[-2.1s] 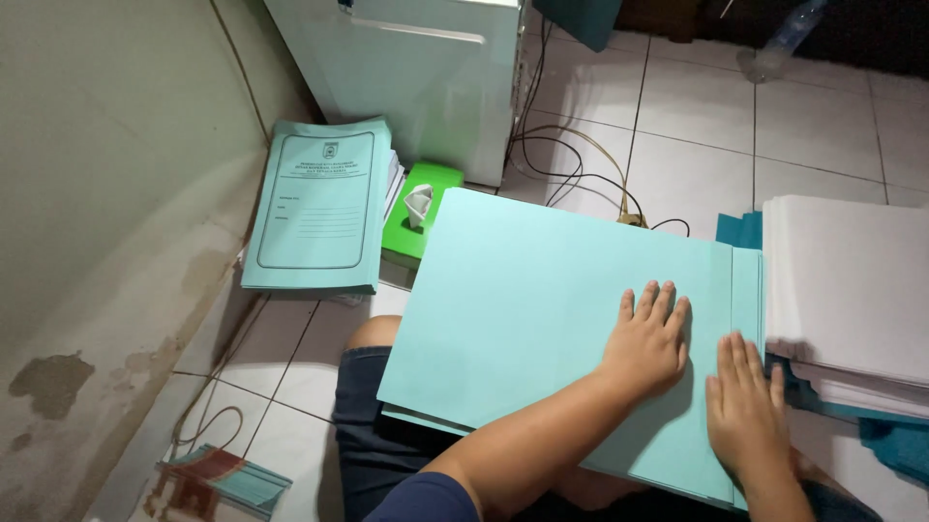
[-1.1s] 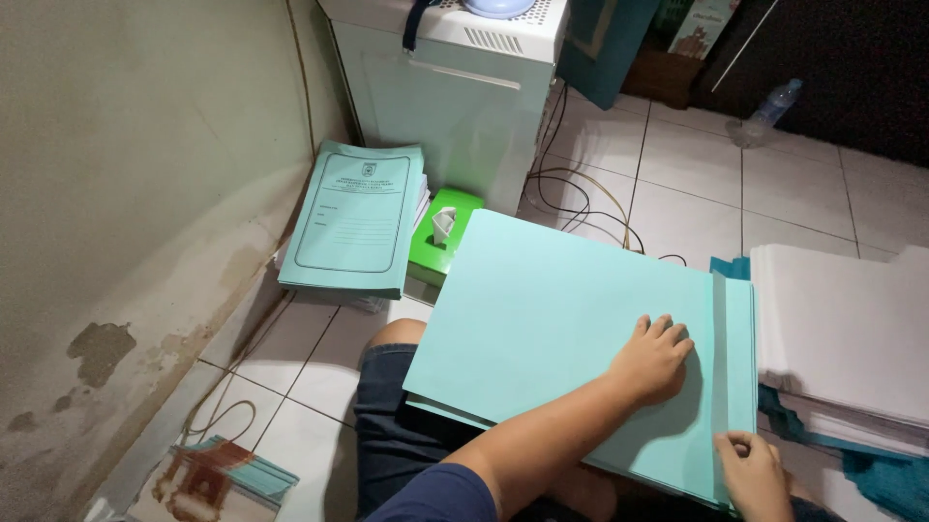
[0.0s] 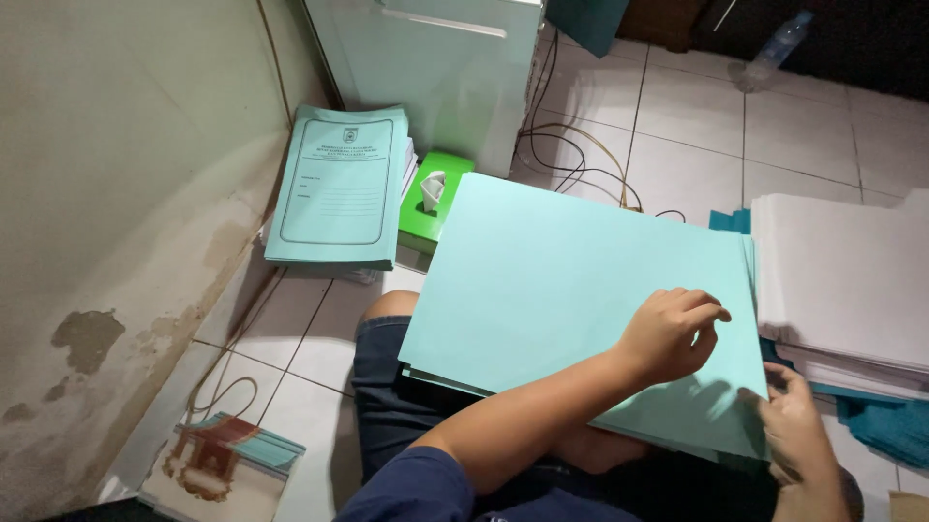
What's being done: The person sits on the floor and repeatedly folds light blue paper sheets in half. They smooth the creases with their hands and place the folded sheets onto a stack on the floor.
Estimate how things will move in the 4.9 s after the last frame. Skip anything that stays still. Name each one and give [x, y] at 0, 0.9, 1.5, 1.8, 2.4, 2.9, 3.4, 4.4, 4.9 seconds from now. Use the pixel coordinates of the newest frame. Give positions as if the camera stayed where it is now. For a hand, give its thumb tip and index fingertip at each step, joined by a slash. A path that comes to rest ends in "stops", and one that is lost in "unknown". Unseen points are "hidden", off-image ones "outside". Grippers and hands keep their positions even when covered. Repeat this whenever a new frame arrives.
light blue folder sheet: [581, 307] [556, 300] [556, 306] [552, 311] [554, 307] [553, 312] [547, 313] stops
left hand: [699, 324]/[720, 323] [491, 297]/[479, 301] [488, 309]/[478, 285] [484, 315]/[470, 284] [601, 299]/[587, 262] [598, 291]/[590, 253] [589, 282]/[585, 250] [581, 274]/[579, 244] [582, 275]/[575, 240]
right hand: [746, 385]/[766, 367] [632, 387]/[637, 372] [630, 386]/[642, 350] [621, 386]/[631, 359] [591, 392]/[608, 346] [598, 320]/[617, 283] [596, 357]/[615, 322] [593, 304]/[615, 275] [594, 356]/[617, 312]

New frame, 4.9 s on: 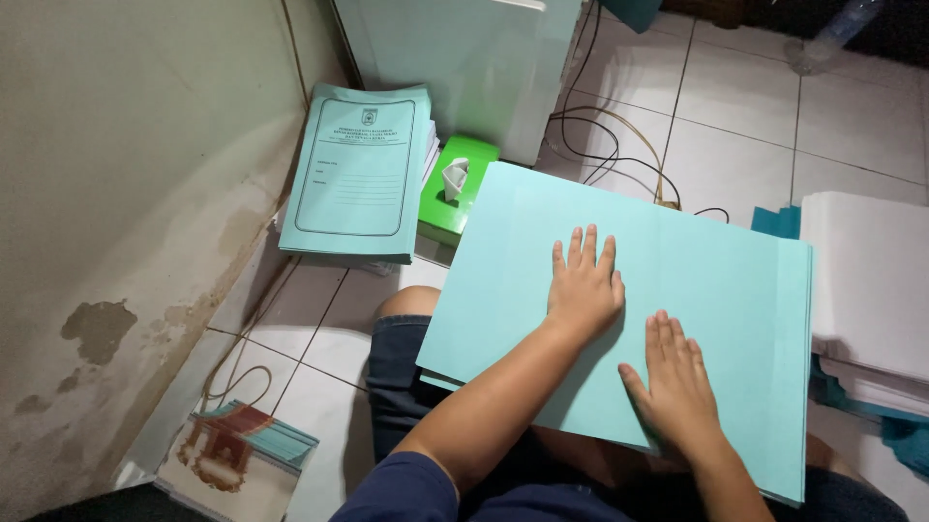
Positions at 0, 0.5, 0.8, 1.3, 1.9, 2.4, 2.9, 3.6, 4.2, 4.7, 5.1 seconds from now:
light blue folder sheet: [573, 312] [576, 317] [576, 318] [577, 308] [586, 316] [586, 313] [585, 315] [584, 323] [688, 254] [538, 260] [392, 165]
left hand: [617, 276]/[610, 237] [616, 273]/[610, 240] [611, 271]/[608, 238] [659, 243]/[660, 213] [564, 278]/[547, 244] [557, 272]/[525, 237] [566, 246]/[542, 207] [547, 415]/[559, 368] [577, 388]/[595, 377] [409, 295]/[397, 328] [298, 256]/[313, 266]
right hand: [625, 364]/[652, 318] [621, 226]/[645, 202] [631, 276]/[654, 248] [637, 394]/[661, 348] [629, 288]/[651, 257] [623, 248]/[646, 222] [621, 351]/[650, 309] [691, 294]/[648, 277] [634, 379]/[619, 335] [571, 333]/[573, 348] [456, 220]/[461, 225]

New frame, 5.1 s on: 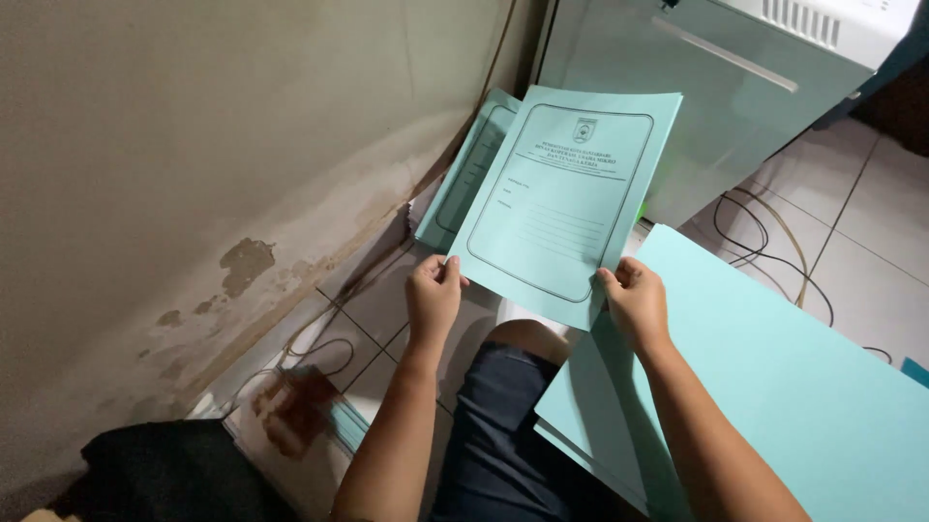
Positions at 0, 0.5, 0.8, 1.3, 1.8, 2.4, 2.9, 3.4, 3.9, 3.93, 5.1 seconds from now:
light blue folder sheet: [563, 200] [514, 182] [514, 181] [511, 193] stops
light blue folder sheet: [755, 399] [755, 399] [755, 399] [755, 399] [796, 461] [820, 466] [831, 478] [832, 481] [830, 474] [822, 469] [744, 406]
stack of unfolded light blue sheets: [755, 405] [755, 405] [755, 405] [755, 405] [757, 450] [759, 444] [774, 457] [772, 453] [759, 442] stops
left hand: [453, 264]/[463, 278] [428, 228]/[434, 235] [425, 216]/[410, 208] [467, 247]/[446, 226] [614, 389]/[592, 360] [615, 387]/[585, 355] [613, 387]/[591, 343] [611, 381]/[580, 341] [605, 369]/[569, 343] [600, 367]/[568, 345] [906, 476]/[920, 433]
right hand: [605, 274]/[608, 281] [550, 234]/[571, 217] [548, 230]/[578, 224] [577, 246]/[610, 228] outside outside outside outside outside outside outside/[881, 520]

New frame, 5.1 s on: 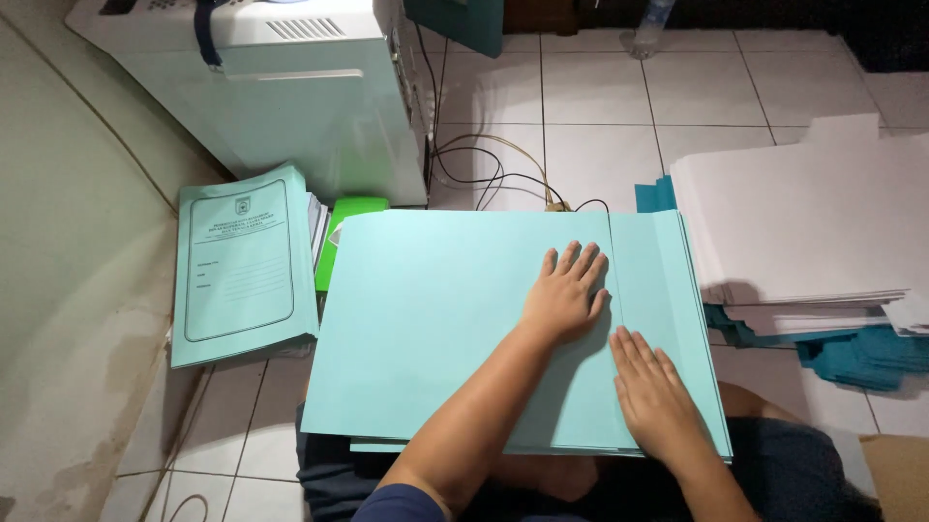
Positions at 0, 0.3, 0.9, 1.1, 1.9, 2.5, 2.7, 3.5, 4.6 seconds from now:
light blue folder sheet: [472, 325] [465, 325] [461, 320] [466, 318] [462, 322] [460, 322] [470, 326] [539, 343] [492, 343]
left hand: [606, 294]/[602, 255] [598, 279]/[595, 246] [592, 263]/[588, 234] [593, 264]/[588, 234] [594, 263]/[586, 231] [597, 264]/[586, 228] [603, 273]/[595, 241] [552, 399]/[563, 392] [489, 357]/[465, 312]
right hand: [618, 379]/[613, 336] [600, 325]/[606, 288] [607, 314]/[607, 279] [597, 254]/[597, 224] [604, 295]/[603, 259] [608, 405]/[616, 358] [637, 420]/[639, 392] [745, 392]/[752, 382] [567, 406]/[577, 357]

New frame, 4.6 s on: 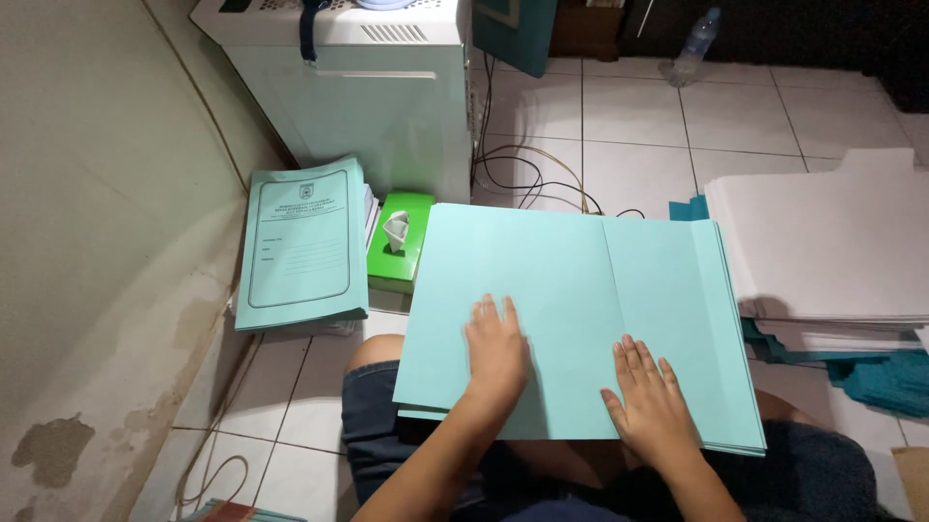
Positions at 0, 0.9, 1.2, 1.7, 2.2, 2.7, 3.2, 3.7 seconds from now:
light blue folder sheet: [541, 322] [557, 316] [553, 321] [552, 318] [558, 316] stops
left hand: [530, 342]/[512, 297] [581, 251]/[577, 224] [574, 247]/[564, 221] [565, 242]/[549, 218] [513, 236]/[498, 214] [524, 376]/[508, 337] [517, 234]/[496, 212] [519, 241]/[500, 213]
right hand: [604, 392]/[617, 346] [587, 253]/[592, 225] [606, 349]/[610, 311] [592, 291]/[599, 260] [574, 242]/[585, 217] [578, 253]/[590, 225] [598, 386]/[619, 347] [573, 292]/[608, 258]

